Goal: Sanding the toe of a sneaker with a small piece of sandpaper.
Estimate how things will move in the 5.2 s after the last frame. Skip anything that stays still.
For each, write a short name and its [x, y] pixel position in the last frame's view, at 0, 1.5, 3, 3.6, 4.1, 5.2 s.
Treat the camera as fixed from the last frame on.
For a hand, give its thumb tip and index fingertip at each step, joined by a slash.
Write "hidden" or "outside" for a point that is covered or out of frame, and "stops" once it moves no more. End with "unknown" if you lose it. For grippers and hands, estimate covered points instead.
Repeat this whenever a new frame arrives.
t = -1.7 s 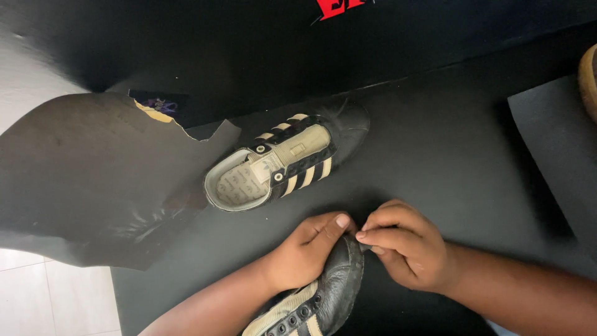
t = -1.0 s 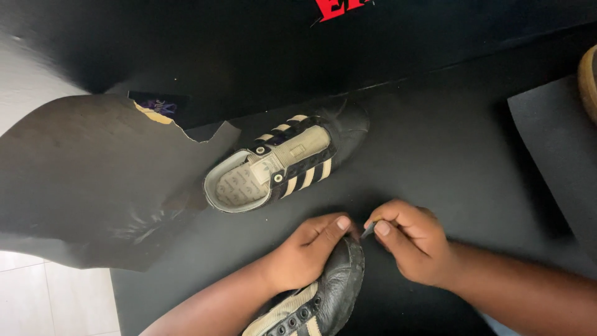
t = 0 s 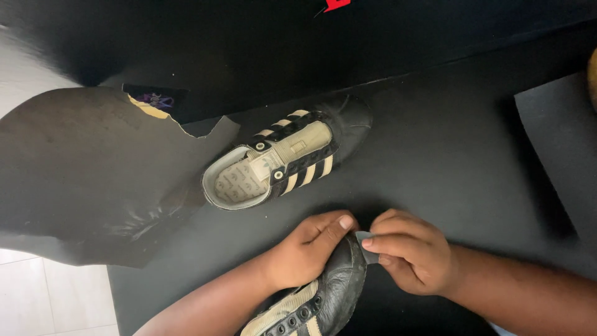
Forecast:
black sneaker with cream stripes: [315, 306] [316, 308] [322, 307] [322, 309] [322, 310] [306, 326]
left hand: [349, 218]/[352, 244] [351, 222]/[339, 248] [349, 221]/[344, 246] [349, 222]/[343, 247] [349, 221]/[339, 245] [348, 217]/[363, 222]
right hand: [384, 258]/[365, 243] [376, 265]/[366, 247] [365, 237]/[351, 228] [364, 239]/[352, 232] stops

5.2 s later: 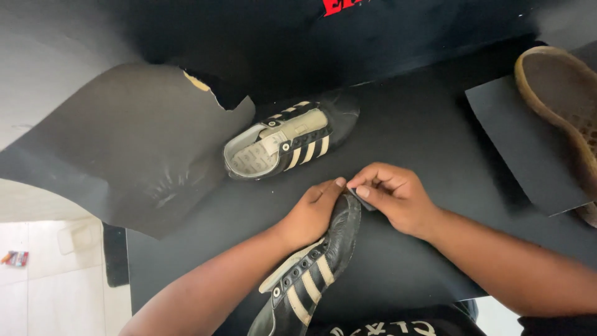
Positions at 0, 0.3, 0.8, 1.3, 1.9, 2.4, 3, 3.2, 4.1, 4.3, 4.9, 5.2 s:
small piece of dark sandpaper: [363, 200] [361, 208] [363, 211] [363, 212] [360, 208] [365, 210] [366, 214] [365, 214] stops
left hand: [343, 180]/[356, 190] [351, 194]/[367, 194] [353, 197]/[370, 217] [350, 201]/[343, 220] [348, 203]/[339, 221] [347, 197]/[351, 219] [349, 192]/[349, 218] [348, 195]/[345, 217] [347, 190]/[362, 215] [353, 201]/[363, 220] [350, 199]/[364, 220] [350, 194]/[361, 220]
right hand: [357, 188]/[349, 184] [356, 196]/[349, 193] [359, 197]/[350, 196] [361, 202]/[351, 202] [359, 196]/[350, 199] [361, 198]/[351, 199] [363, 201]/[354, 205] [361, 200]/[352, 203] stops

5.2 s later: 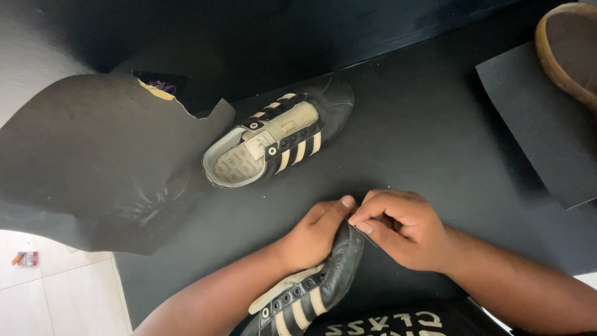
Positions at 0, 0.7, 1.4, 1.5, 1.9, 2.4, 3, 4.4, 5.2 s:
left hand: [349, 200]/[362, 228] [348, 196]/[363, 227] [348, 205]/[362, 232] [351, 209]/[363, 233] [349, 201]/[362, 228] [348, 208]/[363, 232] [351, 202]/[364, 225] [347, 211]/[364, 225] [346, 213]/[363, 230]

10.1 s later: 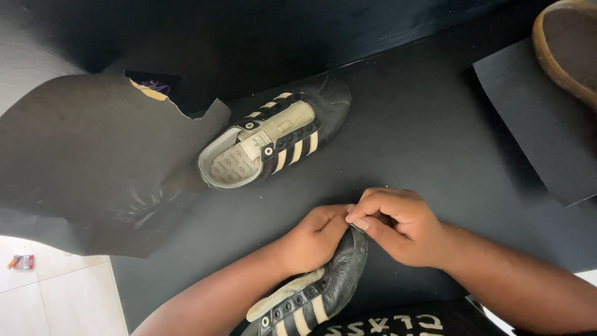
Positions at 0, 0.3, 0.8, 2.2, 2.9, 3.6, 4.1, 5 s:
left hand: [343, 214]/[360, 232] [342, 208]/[357, 229] [344, 209]/[356, 232] [347, 199]/[360, 222] stops
right hand: [356, 213]/[348, 220] [357, 211]/[347, 218] [356, 213]/[347, 218] [359, 211]/[346, 213] [359, 212]/[345, 216] [365, 205]/[352, 208] [358, 215]/[347, 216] [356, 216]/[349, 221]

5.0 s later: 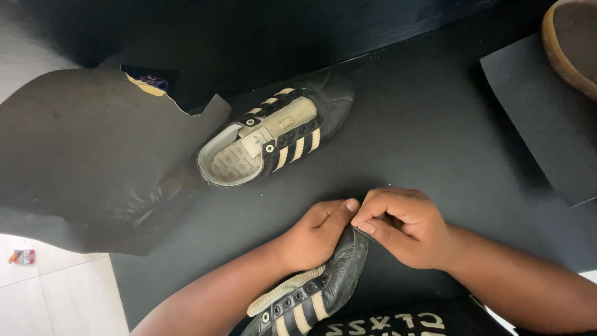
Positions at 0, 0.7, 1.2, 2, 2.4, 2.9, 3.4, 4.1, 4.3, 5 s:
small piece of dark sandpaper: [364, 233] [362, 231] [361, 228] [363, 235] [362, 235] [363, 232] [363, 243] [362, 247] [362, 243] [361, 240]
left hand: [352, 200]/[360, 234] [350, 202]/[360, 233] [349, 202]/[357, 232] [352, 199]/[360, 233] [352, 199]/[360, 233] [355, 202]/[347, 231] [355, 202]/[361, 232] [355, 200]/[363, 232] [355, 201]/[364, 232] [354, 201]/[357, 232]
right hand: [361, 216]/[353, 222] [358, 215]/[351, 223] [359, 214]/[352, 220] [361, 218]/[352, 225] [361, 219]/[352, 226] [365, 222]/[356, 222] [365, 231]/[359, 232] [363, 238]/[357, 237] [365, 231]/[359, 233] [367, 229]/[359, 231]

